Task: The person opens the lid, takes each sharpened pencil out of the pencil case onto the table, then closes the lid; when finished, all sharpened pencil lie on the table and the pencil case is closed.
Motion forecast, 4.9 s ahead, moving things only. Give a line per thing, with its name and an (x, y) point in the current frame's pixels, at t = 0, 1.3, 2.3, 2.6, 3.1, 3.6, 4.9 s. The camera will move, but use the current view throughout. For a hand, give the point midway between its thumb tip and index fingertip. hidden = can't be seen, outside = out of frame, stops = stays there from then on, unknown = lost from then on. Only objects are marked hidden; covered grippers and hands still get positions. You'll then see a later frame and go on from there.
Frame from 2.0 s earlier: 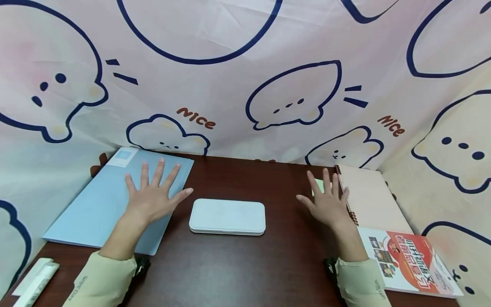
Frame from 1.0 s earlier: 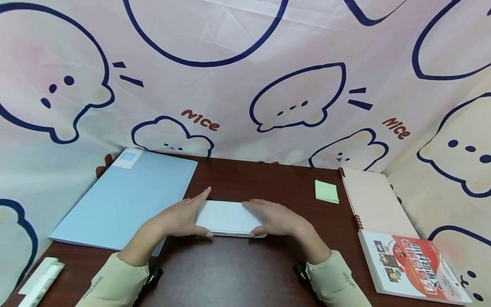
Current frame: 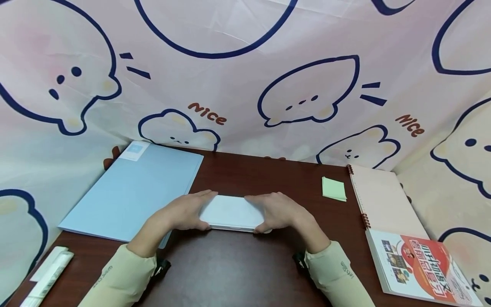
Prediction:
left hand: (208, 209) (205, 200) (208, 207) (207, 208) (207, 209) (207, 209) (196, 205)
right hand: (243, 213) (260, 171) (262, 181) (264, 186) (260, 196) (261, 189) (256, 209)

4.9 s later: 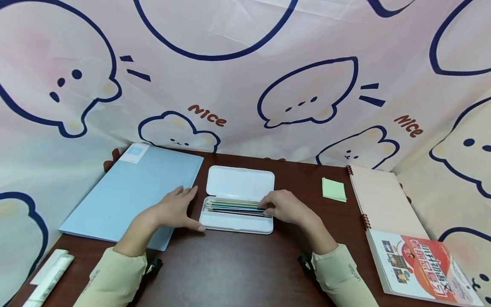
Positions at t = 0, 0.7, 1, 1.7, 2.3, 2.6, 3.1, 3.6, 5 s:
dark blue pencil: (239, 211) (238, 212) (237, 212) (244, 206) (277, 196) (301, 197) (313, 205) (312, 210) (313, 209)
left hand: (197, 207) (205, 212) (205, 213) unknown
right hand: (257, 210) (255, 213) (255, 213) (262, 207) (295, 200) (316, 202) (328, 210) (326, 213) (258, 206)

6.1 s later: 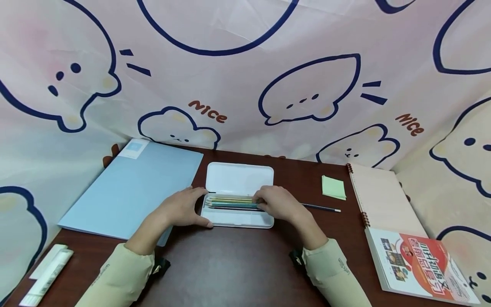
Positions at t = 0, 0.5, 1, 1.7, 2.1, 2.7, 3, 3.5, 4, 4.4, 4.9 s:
teal blue pencil: (236, 205) (254, 193) (283, 189) (312, 189) (314, 193) (311, 198) (309, 202) (310, 203) (320, 206) stops
right hand: (251, 204) (270, 195) (296, 192) (324, 193) (325, 196) (320, 200) (319, 202) (317, 201) (292, 193) (257, 205) (251, 210)

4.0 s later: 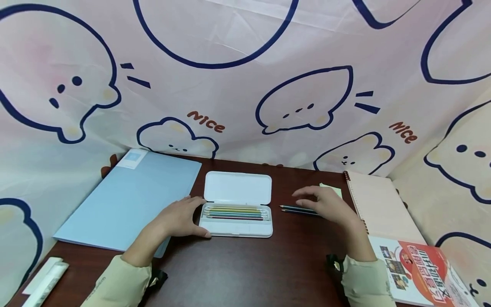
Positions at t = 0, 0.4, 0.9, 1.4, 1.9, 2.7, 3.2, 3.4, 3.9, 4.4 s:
red and pink pencil: (236, 218) (236, 218) (236, 218) (236, 218) (235, 217) (243, 209) (281, 203) (294, 204) (309, 211) (309, 214)
right hand: (290, 200) (255, 213) (249, 218) (249, 219) (249, 220) (258, 211) (293, 206) (305, 206) (321, 214) (322, 217)

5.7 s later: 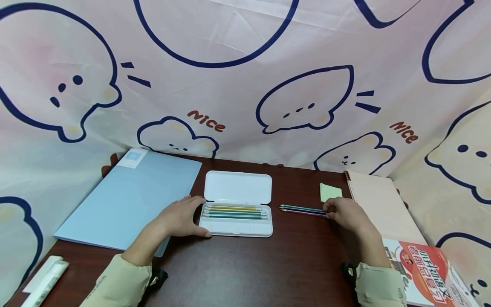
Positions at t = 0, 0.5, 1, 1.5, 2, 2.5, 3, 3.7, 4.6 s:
green pencil: (236, 217) (236, 217) (236, 217) (235, 217) (235, 217) (240, 213) (263, 203) (297, 204) (307, 211)
right hand: (321, 213) (299, 205) (253, 213) (250, 219) (251, 219) (261, 212) (280, 207) (309, 207) (322, 212)

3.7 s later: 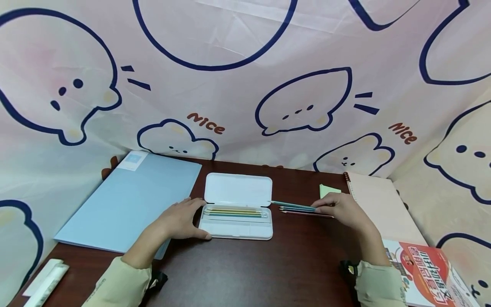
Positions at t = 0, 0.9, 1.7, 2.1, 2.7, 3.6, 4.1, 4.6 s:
green pencil: (297, 206) (307, 212) (309, 217) (308, 215) (310, 216) stops
green pencil: (236, 215) (236, 215) (236, 215) (236, 215) (236, 215) (235, 220) (236, 216) (248, 211)
right hand: (309, 208) (321, 213) (323, 215) (320, 214) (275, 202) (250, 221) (253, 218) (267, 213)

